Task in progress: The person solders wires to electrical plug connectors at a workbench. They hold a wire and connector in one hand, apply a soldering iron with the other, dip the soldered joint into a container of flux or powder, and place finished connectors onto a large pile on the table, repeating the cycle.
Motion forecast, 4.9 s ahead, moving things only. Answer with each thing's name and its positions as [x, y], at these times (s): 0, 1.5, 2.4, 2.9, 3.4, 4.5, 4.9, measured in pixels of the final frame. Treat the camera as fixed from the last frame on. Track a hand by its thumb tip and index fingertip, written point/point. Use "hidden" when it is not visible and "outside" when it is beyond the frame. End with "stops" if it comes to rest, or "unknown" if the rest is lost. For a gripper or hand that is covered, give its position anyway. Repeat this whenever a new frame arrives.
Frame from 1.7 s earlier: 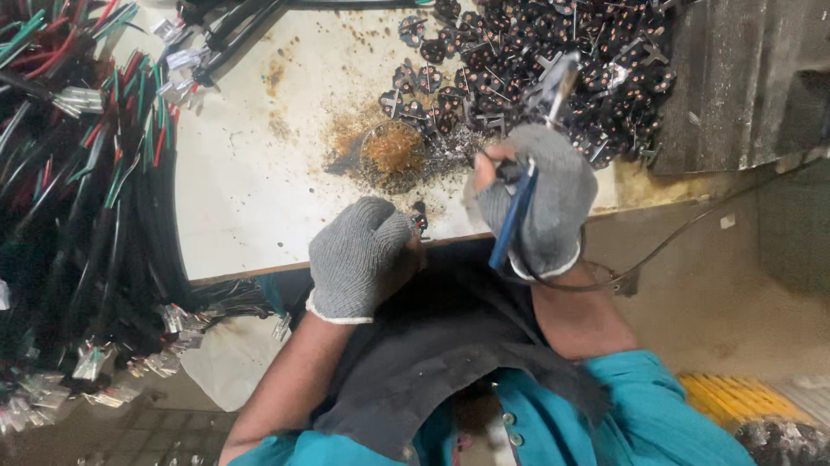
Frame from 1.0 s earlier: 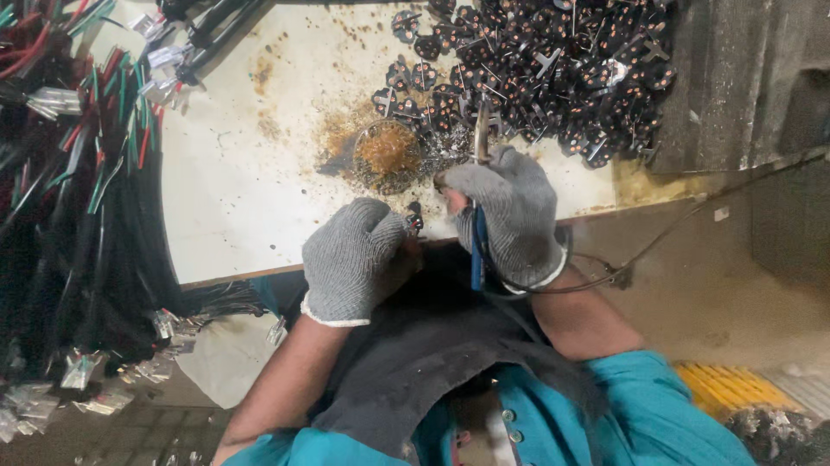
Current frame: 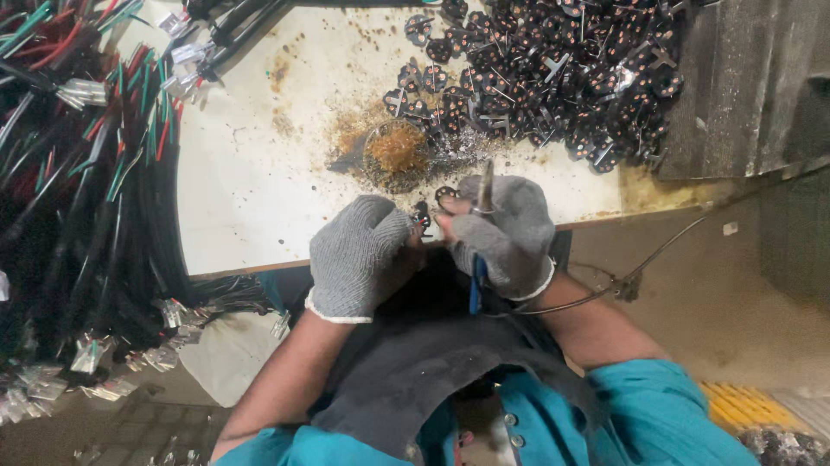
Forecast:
blue-handled soldering iron: [481, 239] [483, 220] [475, 226] [517, 246] [498, 237] [507, 238] [504, 241]
black cable with attached connector: [407, 238] [359, 4] stops
round black plug connector: [446, 195] [435, 201] [429, 205] [433, 198] stops
black cable with red and green wires: hidden hidden [116, 233] [414, 261] stops
left hand: [415, 232]/[398, 235] [176, 248]/[143, 226] [140, 259]/[120, 236] [399, 291]/[395, 270] [424, 270]/[415, 256] [421, 260]/[410, 265] [420, 272]/[416, 264]
right hand: [437, 214]/[445, 209] [450, 213]/[451, 199] [445, 216]/[446, 217] [449, 264]/[455, 243] [430, 255]/[440, 247] [440, 258]/[448, 248] [441, 257]/[447, 249]

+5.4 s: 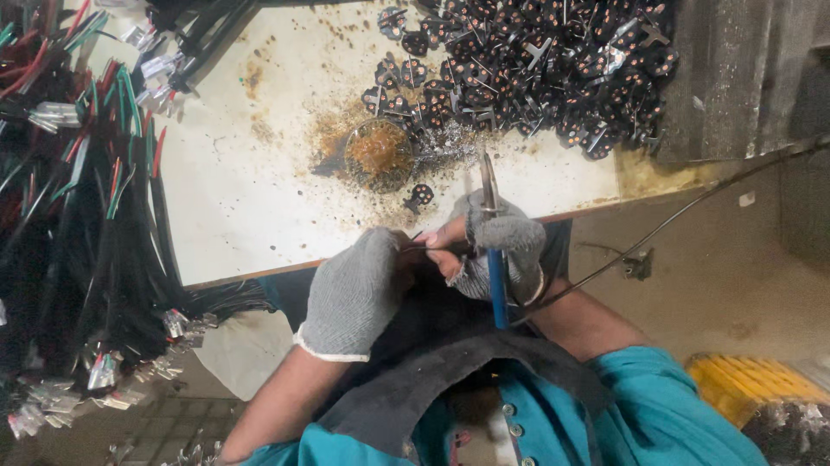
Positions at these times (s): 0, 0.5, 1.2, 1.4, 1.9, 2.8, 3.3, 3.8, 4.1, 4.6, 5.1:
blue-handled soldering iron: [494, 241] [504, 229] [496, 228] [495, 231] [498, 237] [460, 234] [457, 234] [492, 264] [489, 269] [491, 276] [482, 280]
round black plug connector: [421, 194] [421, 194] [421, 194] [421, 194] [421, 194] [417, 205] [412, 209] [417, 215] stops
black cable with red and green wires: [403, 255] [399, 258] [396, 254] [395, 255] [395, 262] [317, 187] [322, 221] [395, 235] [397, 235] [403, 235] [404, 236]
left hand: [406, 265]/[404, 247] [421, 259]/[409, 251] [419, 252]/[407, 245] [420, 253]/[406, 246] [420, 256]/[406, 253] [347, 183]/[326, 187] [361, 203]/[346, 212] [408, 237]/[394, 231] [409, 244]/[396, 230] [412, 242]/[400, 227] [412, 242]/[403, 231]
right hand: [427, 252]/[436, 244] [436, 251]/[442, 242] [430, 247]/[434, 240] [433, 244]/[440, 240] [437, 254]/[442, 247] [439, 230]/[432, 222] [421, 238]/[430, 218] [458, 288]/[459, 232] [457, 276]/[462, 247] [468, 278]/[456, 261] [461, 282]/[461, 275]

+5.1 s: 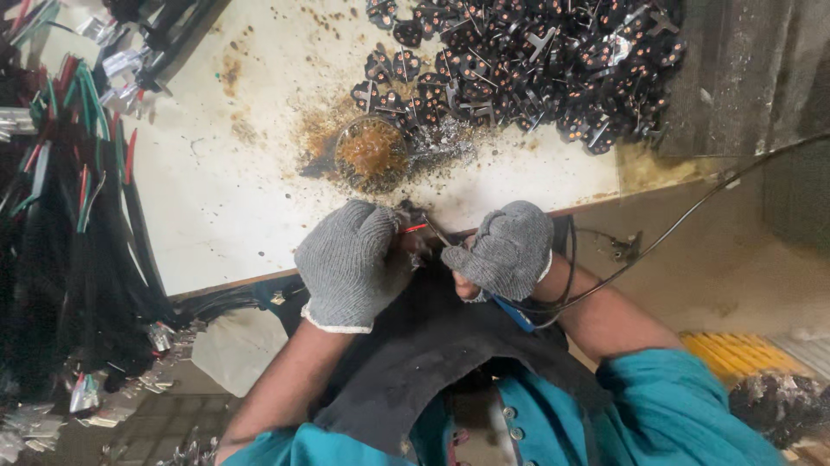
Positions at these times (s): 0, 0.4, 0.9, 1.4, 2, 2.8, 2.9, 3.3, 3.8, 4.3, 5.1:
blue-handled soldering iron: [477, 274] [477, 270] [487, 270] [481, 269] [497, 268] [469, 214] [481, 208] [475, 210] [486, 219] [496, 223] [486, 225]
black cable with red and green wires: [398, 234] [399, 231] [400, 231] [401, 232] [398, 228] [399, 227] [398, 228] [390, 235] [400, 243] [398, 257] [396, 253]
left hand: [406, 239]/[397, 229] [404, 234]/[394, 227] [409, 235]/[397, 228] [409, 236]/[398, 225] [409, 230]/[397, 224] [410, 230]/[401, 221] [408, 230]/[399, 222] [413, 235]/[395, 215] [402, 259]/[400, 249] [422, 261]/[415, 250] [419, 254]/[411, 253]
right hand: [456, 277]/[456, 269] [456, 264]/[457, 262] [467, 268]/[464, 263] [455, 265]/[479, 276] [460, 258]/[470, 255] [426, 215]/[423, 203] [420, 221]/[427, 206] [412, 222]/[419, 221] [420, 235]/[430, 230] [429, 261]/[442, 244] [427, 263]/[431, 238]

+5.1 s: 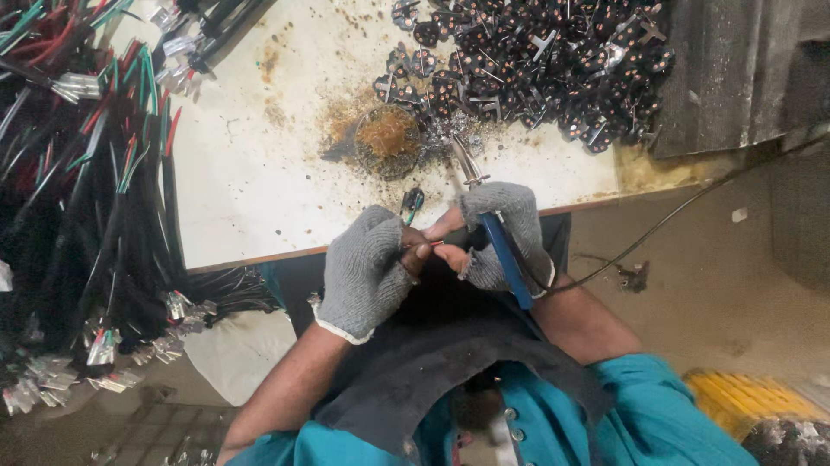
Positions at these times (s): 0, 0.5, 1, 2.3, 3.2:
round black plug connector: [412, 199] [410, 201] [409, 200] [398, 196] [317, 111]
black cable with red and green wires: [405, 246] [404, 246] [402, 247] [400, 245] [320, 173]
left hand: [426, 250]/[418, 248] [423, 253]/[415, 248] [425, 254]/[415, 248] [427, 250]/[414, 247] [348, 164]/[336, 169]
right hand: [433, 254]/[438, 233] [440, 240]/[453, 237] [430, 245]/[441, 236] [433, 240]/[444, 238] [444, 212]/[453, 211]

